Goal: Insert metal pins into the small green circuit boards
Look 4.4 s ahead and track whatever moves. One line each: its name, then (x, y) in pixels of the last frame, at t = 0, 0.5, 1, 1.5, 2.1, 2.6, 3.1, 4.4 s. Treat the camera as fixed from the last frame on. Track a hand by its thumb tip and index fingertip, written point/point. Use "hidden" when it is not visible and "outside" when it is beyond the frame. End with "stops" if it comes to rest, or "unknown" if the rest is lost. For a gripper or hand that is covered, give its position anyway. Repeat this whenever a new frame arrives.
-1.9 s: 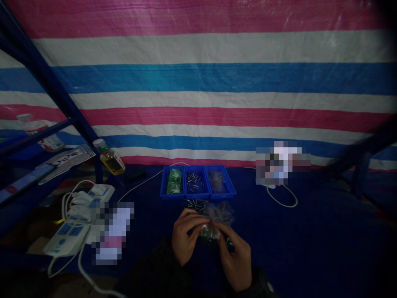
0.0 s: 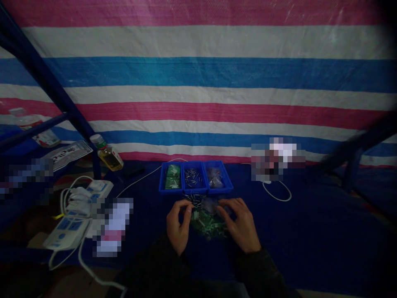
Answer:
small green circuit board in clear bag: hidden hidden (218, 226) (220, 228) (208, 220) (204, 216) (205, 215) (206, 218)
left hand: (190, 207)/(192, 205) (195, 208)/(196, 208) (198, 212)/(201, 212) (200, 216)/(203, 214) (205, 219)/(204, 224) (201, 217)/(201, 217) (197, 215)/(200, 209) (202, 219)/(205, 217)
right hand: (220, 207)/(219, 204) (218, 216)/(217, 215) (217, 243)/(217, 222) (229, 235)/(225, 233) (213, 221)/(211, 216) (210, 222)/(207, 222) (212, 221)/(208, 218) (216, 225)/(210, 215)

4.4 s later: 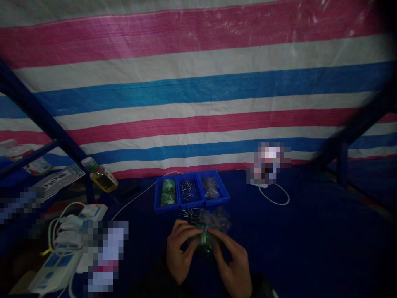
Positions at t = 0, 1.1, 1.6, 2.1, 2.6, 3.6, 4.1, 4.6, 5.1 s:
left hand: (200, 238)/(203, 235) (198, 238)/(199, 245) (197, 237)/(199, 232) (193, 235)/(202, 233) (201, 238)/(198, 236) (201, 238)/(198, 236) (194, 234)/(202, 232) (199, 236)/(196, 236) (196, 234)/(203, 232)
right hand: (214, 243)/(208, 233) (213, 242)/(207, 241) (214, 242)/(210, 238) (215, 244)/(208, 238) (214, 242)/(216, 234) (216, 241)/(217, 237) (218, 242)/(211, 235) (215, 241)/(215, 239) (218, 241)/(212, 235)

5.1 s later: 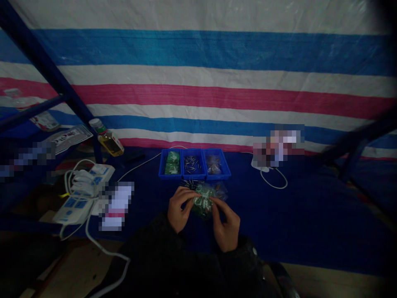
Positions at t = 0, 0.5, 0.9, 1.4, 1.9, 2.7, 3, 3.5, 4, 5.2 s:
small green circuit board in clear bag: (204, 199) (203, 205) (203, 199) (204, 203) (204, 199) (204, 203) (204, 202) (204, 205) (204, 208) (170, 156)
left hand: (196, 198)/(202, 197) (197, 199)/(196, 197) (192, 196)/(201, 195) (197, 199)/(196, 199) (194, 197)/(200, 196) (199, 200)/(200, 200) (201, 203)/(202, 203) (204, 205)/(203, 204) (204, 207)/(204, 204) (171, 154)/(166, 148)
right hand: (215, 206)/(209, 200) (212, 206)/(213, 203) (215, 206)/(209, 199) (212, 205)/(212, 204) (214, 206)/(211, 201) (212, 205)/(209, 205) (210, 206)/(207, 206) (209, 207)/(206, 208) (208, 208)/(205, 214) (224, 216)/(219, 218)

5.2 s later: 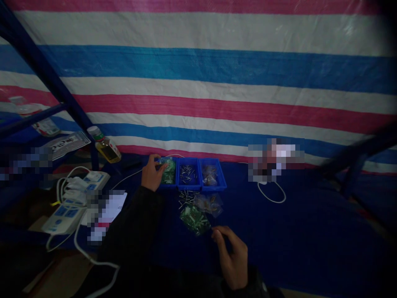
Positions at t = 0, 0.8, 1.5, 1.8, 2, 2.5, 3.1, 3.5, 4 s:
thin metal pin: hidden hidden hidden hidden hidden (179, 200) (186, 211) (192, 218) (192, 219)
left hand: (168, 163)/(162, 157) (171, 178)/(170, 175) (176, 196)/(179, 196) (176, 196)/(178, 198) (176, 197)/(179, 198) (177, 200)/(178, 201) (184, 210)/(185, 213) (188, 217)/(190, 220) (192, 222)/(192, 224)
right hand: (217, 232)/(212, 234) (216, 235)/(211, 241) (212, 225)/(210, 236) (211, 224)/(208, 235) (211, 224)/(209, 235) (211, 224)/(209, 235) (209, 219)/(206, 214) (200, 221)/(193, 220) (197, 221)/(193, 226)

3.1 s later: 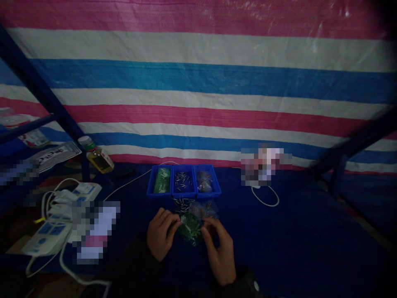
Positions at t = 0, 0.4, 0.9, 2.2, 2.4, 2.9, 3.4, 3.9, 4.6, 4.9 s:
thin metal pin: (181, 221) (187, 228) stops
left hand: (179, 220)/(180, 223) (183, 227)/(185, 230) (187, 232)/(188, 235) (185, 227)/(186, 235) stops
right hand: (205, 228)/(202, 222) (195, 231)/(188, 231) (192, 231)/(188, 236) (192, 232)/(188, 230) (193, 231)/(187, 232) stops

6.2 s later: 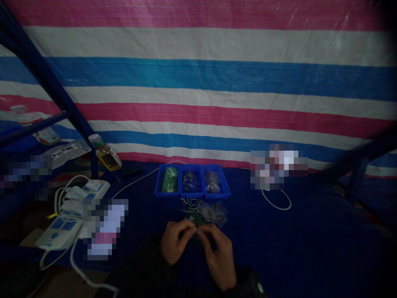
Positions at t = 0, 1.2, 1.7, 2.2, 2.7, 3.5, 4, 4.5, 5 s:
thin metal pin: (197, 229) (197, 228) (202, 234) (187, 180) hidden hidden hidden hidden hidden
thin metal pin: hidden hidden hidden hidden (180, 211) (194, 225) (196, 229) stops
left hand: (197, 228)/(197, 237) (195, 226)/(195, 236) (200, 235)/(201, 240) (189, 188)/(188, 179) (180, 209)/(180, 212) (192, 225)/(195, 229) (195, 230)/(197, 232) stops
right hand: (202, 232)/(196, 233) (207, 232)/(201, 232) (206, 231)/(205, 243) (216, 229)/(216, 249) (215, 230)/(215, 249) (204, 230)/(198, 233) (202, 230)/(197, 234) (204, 230)/(197, 231) (200, 231)/(194, 231)

